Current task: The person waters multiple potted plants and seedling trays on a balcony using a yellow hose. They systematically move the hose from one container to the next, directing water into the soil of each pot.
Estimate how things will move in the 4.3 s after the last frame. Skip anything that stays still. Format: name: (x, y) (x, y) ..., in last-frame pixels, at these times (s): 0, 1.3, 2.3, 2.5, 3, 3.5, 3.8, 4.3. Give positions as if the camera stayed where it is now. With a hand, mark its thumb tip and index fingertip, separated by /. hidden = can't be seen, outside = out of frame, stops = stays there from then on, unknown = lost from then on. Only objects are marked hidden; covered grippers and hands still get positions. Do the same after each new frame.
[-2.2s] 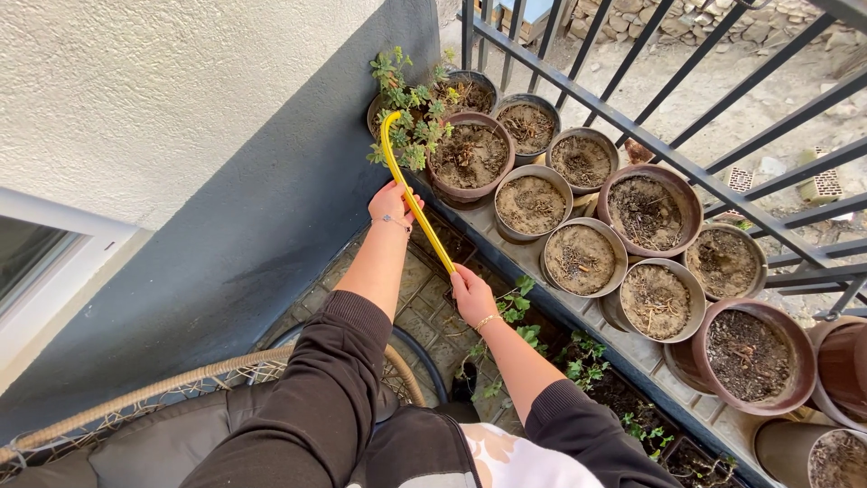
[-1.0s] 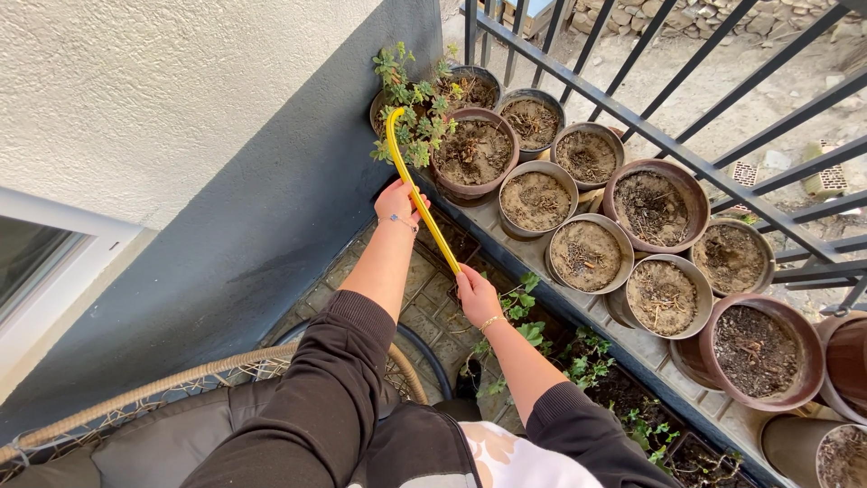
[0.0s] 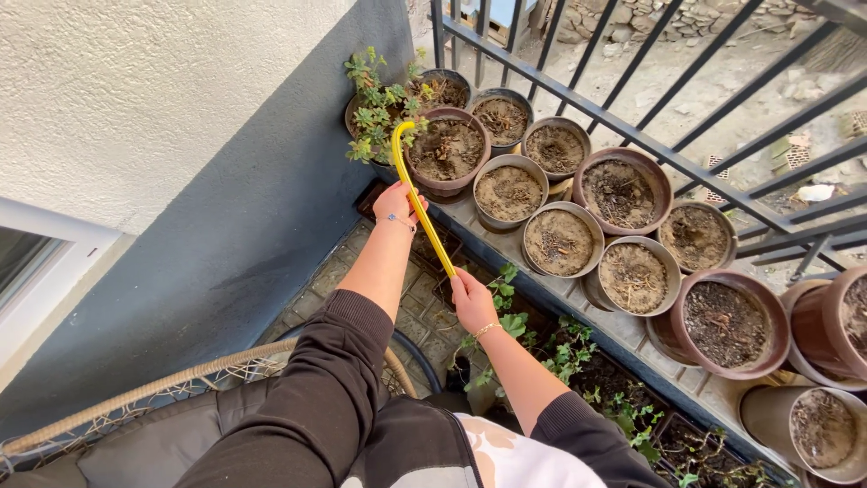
yellow garden hose: (429, 230) (468, 266) (456, 249) (455, 252) (457, 253) (474, 252) (485, 245) (491, 234)
left hand: (406, 182)/(401, 182) (443, 220)/(437, 215) (440, 216)/(437, 210) (436, 218)/(434, 212) (438, 219)/(436, 214) (458, 216)/(456, 211) (470, 206)/(467, 200) (478, 197)/(476, 191)
right hand: (454, 279)/(450, 269) (500, 329)/(495, 317) (486, 311)/(483, 301) (485, 310)/(482, 299) (489, 311)/(484, 300) (499, 310)/(496, 300) (508, 300)/(506, 290) (512, 292)/(510, 281)

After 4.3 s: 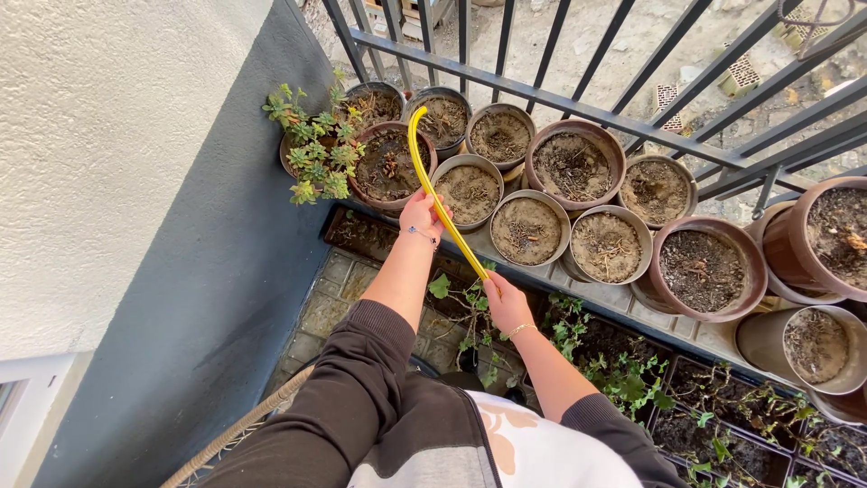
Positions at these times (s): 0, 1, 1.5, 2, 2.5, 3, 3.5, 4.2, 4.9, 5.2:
yellow garden hose: (451, 229) (449, 225) (445, 222) (432, 211) (415, 192) (410, 190) stops
left hand: (430, 194)/(428, 188) (431, 191)/(428, 186) (426, 188)/(423, 183) (409, 176)/(405, 171) (390, 157)/(387, 152) (383, 157)/(379, 153) stops
right hand: (484, 284)/(481, 273) (481, 283)/(478, 272) (478, 278)/(474, 267) (466, 260)/(462, 250) (448, 237)/(445, 229) stops

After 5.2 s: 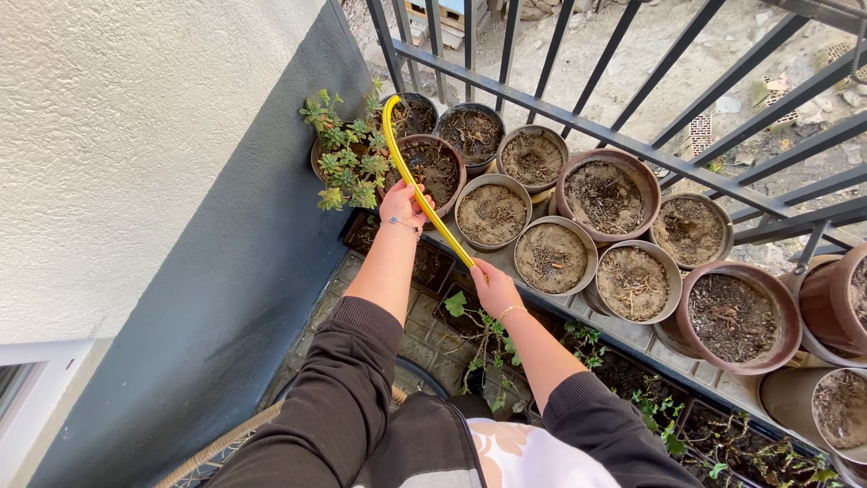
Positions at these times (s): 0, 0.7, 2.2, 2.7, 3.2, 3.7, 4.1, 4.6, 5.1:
yellow garden hose: (435, 220) (435, 220) (482, 287) (514, 331) (524, 356) (528, 351) (524, 342) stops
left hand: (411, 184)/(407, 179) (412, 183)/(408, 178) (458, 240)/(453, 234) (483, 276)/(475, 268) (489, 300)/(481, 290) (499, 299)/(493, 289) stops
right hand: (470, 271)/(466, 262) (471, 271)/(467, 262) (520, 351)/(514, 337) (559, 411)/(552, 392) (576, 443)/(567, 421) (581, 435)/(573, 414) (575, 426)/(569, 407) (569, 419)/(563, 402) (569, 419)/(564, 401)

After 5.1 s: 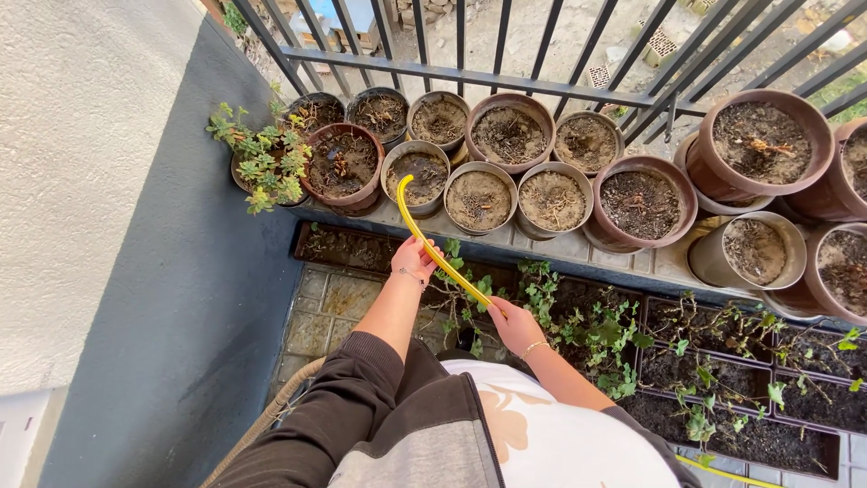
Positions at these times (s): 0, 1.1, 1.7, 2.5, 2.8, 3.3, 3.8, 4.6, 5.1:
yellow garden hose: (447, 267) (453, 233) (451, 228) (452, 227) (452, 227) (453, 226) (453, 226) (454, 226) (465, 246)
left hand: (420, 239)/(416, 235) (431, 201)/(428, 197) (432, 197)/(429, 193) (432, 196)/(429, 192) (432, 195)/(429, 191) (433, 195)/(429, 191) (434, 196)/(431, 192) (434, 197)/(431, 192) (444, 215)/(440, 210)
right hand: (490, 310)/(488, 300) (488, 276)/(487, 269) (488, 272)/(487, 265) (488, 273)/(486, 264) (487, 272)/(485, 263) (487, 273)/(486, 264) (488, 273)/(486, 264) (491, 275)/(490, 266) (504, 297)/(501, 288)

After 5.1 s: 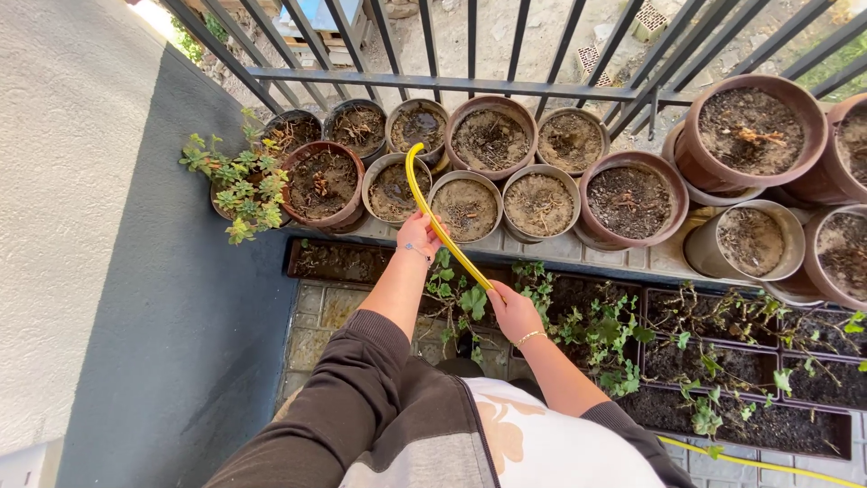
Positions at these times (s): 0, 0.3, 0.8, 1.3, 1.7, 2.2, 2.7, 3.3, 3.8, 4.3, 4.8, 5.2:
yellow garden hose: (450, 244) (473, 268) (494, 307) (498, 320) (487, 310) (451, 286) (436, 260) (430, 253) (428, 255) (459, 257) (505, 283) (525, 302)
left hand: (427, 213)/(424, 209) (449, 235)/(443, 230) (463, 271)/(456, 265) (465, 284)/(457, 278) (459, 274)/(450, 270) (446, 270)/(444, 264) (437, 265)/(435, 260) (431, 264)/(432, 259) (429, 265)/(430, 259) (459, 264)/(459, 257) (506, 290)/(503, 282) (528, 315)/(523, 302)
right hand: (489, 294)/(487, 284) (517, 321)/(513, 311) (548, 366)/(542, 352) (556, 382)/(549, 367) (532, 359)/(527, 354) (508, 268)/(509, 263) (486, 214)/(487, 215) (492, 217)/(487, 218) (517, 86)/(512, 90) (500, 219)/(499, 218) (533, 241)/(528, 237) (555, 210)/(548, 206)

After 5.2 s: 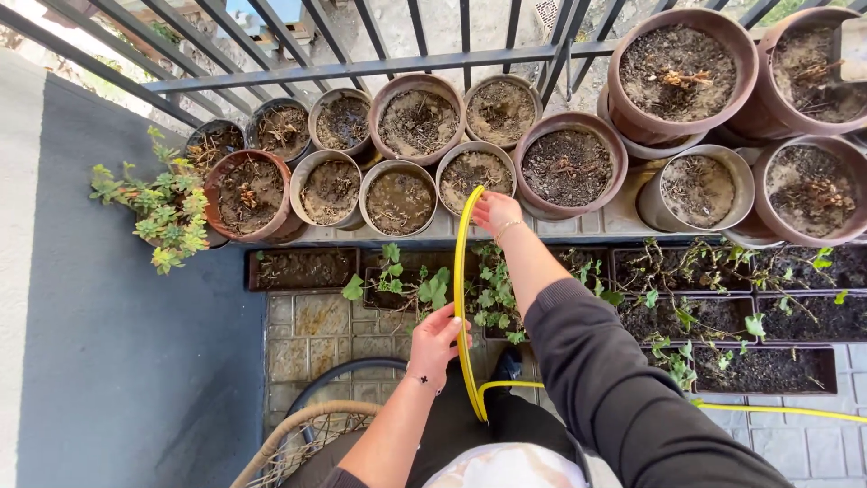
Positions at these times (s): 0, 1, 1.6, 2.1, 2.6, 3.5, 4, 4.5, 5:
yellow garden hose: (459, 305) (437, 271) (441, 271) (441, 295) (444, 311) (439, 301) (425, 278) (408, 265) (403, 258)
left hand: (462, 319)/(458, 304) (437, 285)/(437, 273) (443, 275)/(441, 269) (429, 284)/(430, 283) (443, 255)/(440, 244) (439, 256)/(437, 249) (419, 232)/(416, 225) (401, 222)/(395, 214) (397, 220)/(390, 212)
right hand: (491, 195)/(485, 191) (491, 195)/(495, 190) (440, 237)/(451, 225) (438, 273)/(447, 253) (438, 292)/(448, 270) (428, 331)/(445, 299) (417, 305)/(426, 271) (395, 281)/(401, 247) (390, 276)/(395, 243)

